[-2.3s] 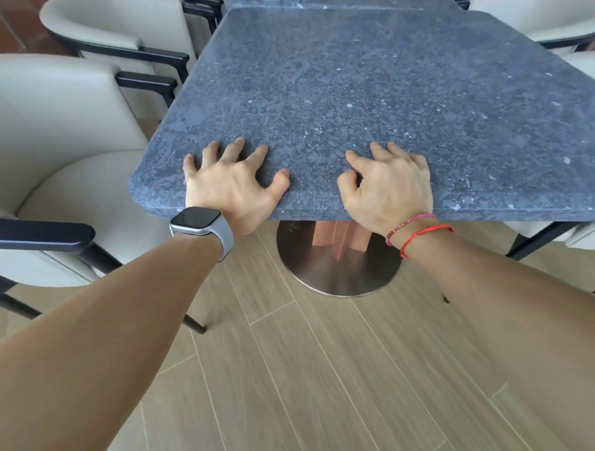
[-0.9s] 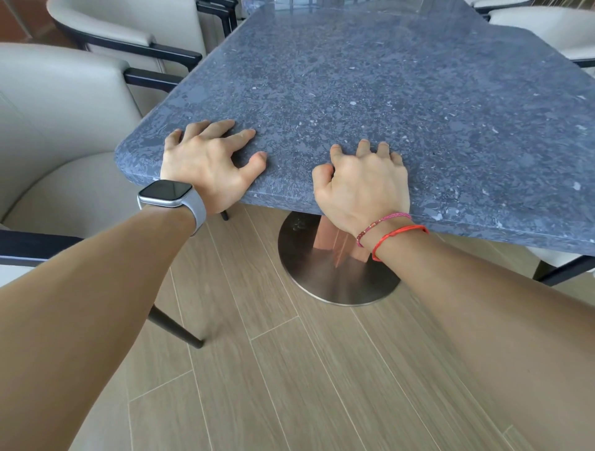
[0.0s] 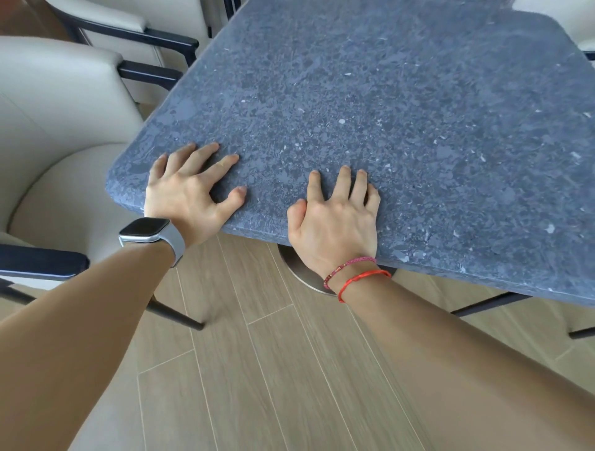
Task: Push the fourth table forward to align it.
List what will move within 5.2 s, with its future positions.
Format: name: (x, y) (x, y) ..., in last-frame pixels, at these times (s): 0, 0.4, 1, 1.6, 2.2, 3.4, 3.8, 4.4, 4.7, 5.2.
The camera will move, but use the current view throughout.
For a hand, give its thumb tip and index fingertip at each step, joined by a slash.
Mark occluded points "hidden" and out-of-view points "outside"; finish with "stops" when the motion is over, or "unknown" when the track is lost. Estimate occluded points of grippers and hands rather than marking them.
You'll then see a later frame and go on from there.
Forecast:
blue-gray stone-top pedestal table: (377, 107) (383, 105) (381, 99) (381, 99) (401, 109) (445, 120) (460, 126) (479, 137) (476, 138) (500, 119)
left hand: (244, 185)/(234, 156) (243, 186)/(233, 156) (274, 211)/(262, 182) (503, 230)/(458, 197) (533, 253)/(494, 210) (537, 243)/(489, 205) (541, 242)/(490, 206) (537, 241)/(492, 206) (542, 247)/(492, 206) (438, 221)/(403, 204)
right hand: (306, 202)/(320, 179) (306, 200)/(320, 178) (340, 214)/(363, 176) (582, 249)/(572, 219) (586, 257)/(591, 234) outside outside outside outside (488, 217)/(492, 175)

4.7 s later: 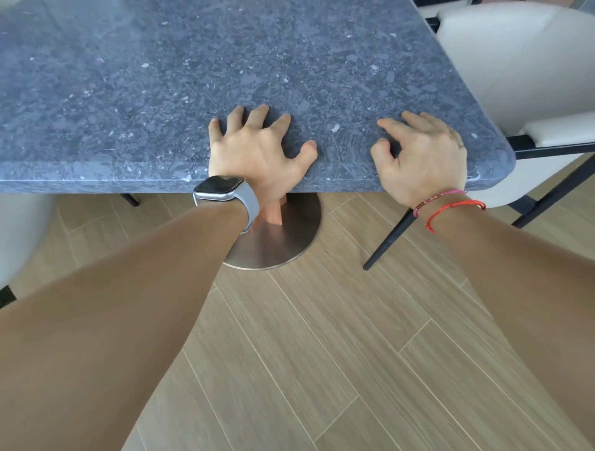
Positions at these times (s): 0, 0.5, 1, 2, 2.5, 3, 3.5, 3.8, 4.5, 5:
blue-gray stone-top pedestal table: (242, 51) (202, 8) (197, 44) (197, 42) (202, 44) (213, 45) (221, 48) (222, 48) (231, 69) (238, 63)
left hand: (312, 145)/(285, 122) (178, 126)/(185, 129) (159, 140)/(148, 114) (151, 137)/(146, 123) (148, 137)/(144, 123) (144, 136)/(143, 126) (145, 136)/(144, 125) (143, 136)/(143, 123) (148, 141)/(136, 118) (151, 142)/(146, 121)
right hand: (384, 138)/(381, 119) (226, 114)/(249, 80) (187, 149)/(219, 107) (215, 137)/(234, 123) (214, 138)/(228, 117) (213, 139)/(226, 117) (212, 137)/(227, 114) (213, 137)/(231, 115) (222, 146)/(242, 130) (213, 131)/(236, 126)

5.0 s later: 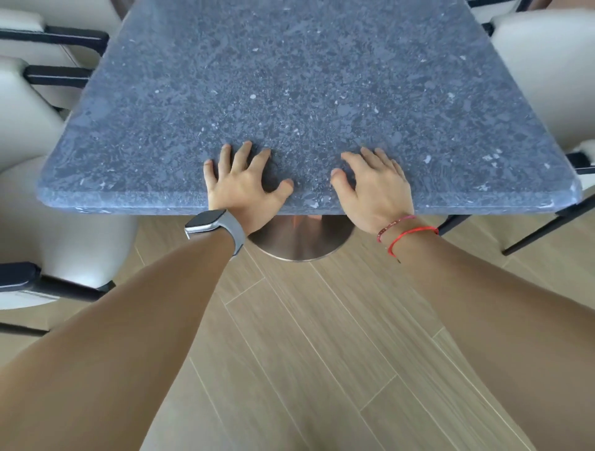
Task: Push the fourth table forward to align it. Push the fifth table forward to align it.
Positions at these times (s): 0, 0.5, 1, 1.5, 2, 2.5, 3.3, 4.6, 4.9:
left hand: (291, 177)/(269, 153) (274, 82)/(335, 91) unknown
right hand: (339, 168)/(346, 158) (470, 155)/(453, 128) unknown

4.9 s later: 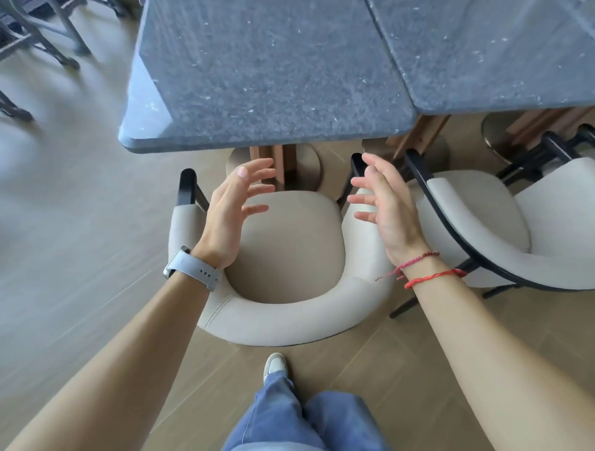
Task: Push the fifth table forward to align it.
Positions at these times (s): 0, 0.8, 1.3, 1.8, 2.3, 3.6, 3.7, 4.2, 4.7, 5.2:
blue-gray stone-top pedestal table: (265, 56) (265, 56) (265, 56) (276, 83) (274, 79) (271, 75) (273, 74) (273, 73) (273, 71) (276, 67)
left hand: (246, 167)/(272, 161) (278, 134)/(281, 135) (276, 127)/(268, 122) (280, 127)/(265, 113) (279, 125)/(265, 114) (279, 123)/(265, 115) (279, 124)/(265, 115) (278, 125)/(265, 117) (278, 120)/(264, 113) (277, 114)/(264, 108)
right hand: (369, 168)/(359, 154) (332, 142)/(331, 136) (311, 124)/(315, 113) (299, 122)/(309, 109) (304, 120)/(309, 108) (307, 121)/(310, 112) (306, 122)/(310, 113) (306, 123)/(310, 115) (305, 118)/(308, 109) (303, 112)/(306, 105)

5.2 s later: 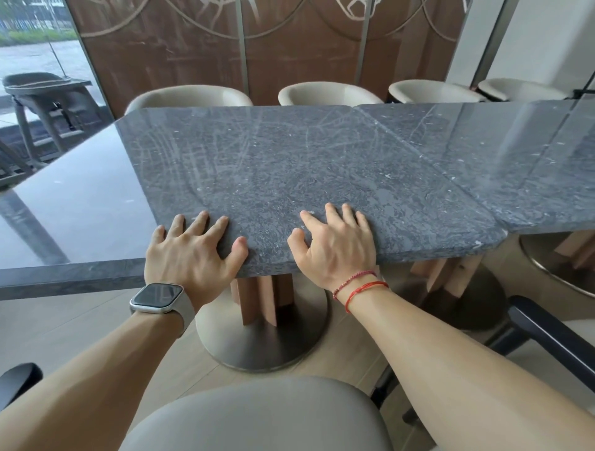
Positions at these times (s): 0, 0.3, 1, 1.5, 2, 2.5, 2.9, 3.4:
blue-gray stone-top pedestal table: (253, 169) (247, 170) (252, 164) (260, 162) (253, 162) (246, 158) (241, 145) (248, 137)
left hand: (241, 237)/(223, 228) (241, 237)/(224, 228) (238, 232)/(221, 229) (238, 220)/(224, 219) (238, 217)/(222, 220) (239, 217)/(222, 218) (239, 221)/(222, 212) (237, 221)/(221, 211)
right hand: (296, 232)/(303, 221) (296, 231)/(306, 225) (301, 231)/(306, 223) (300, 220)/(305, 216) (299, 217)/(303, 210) stops

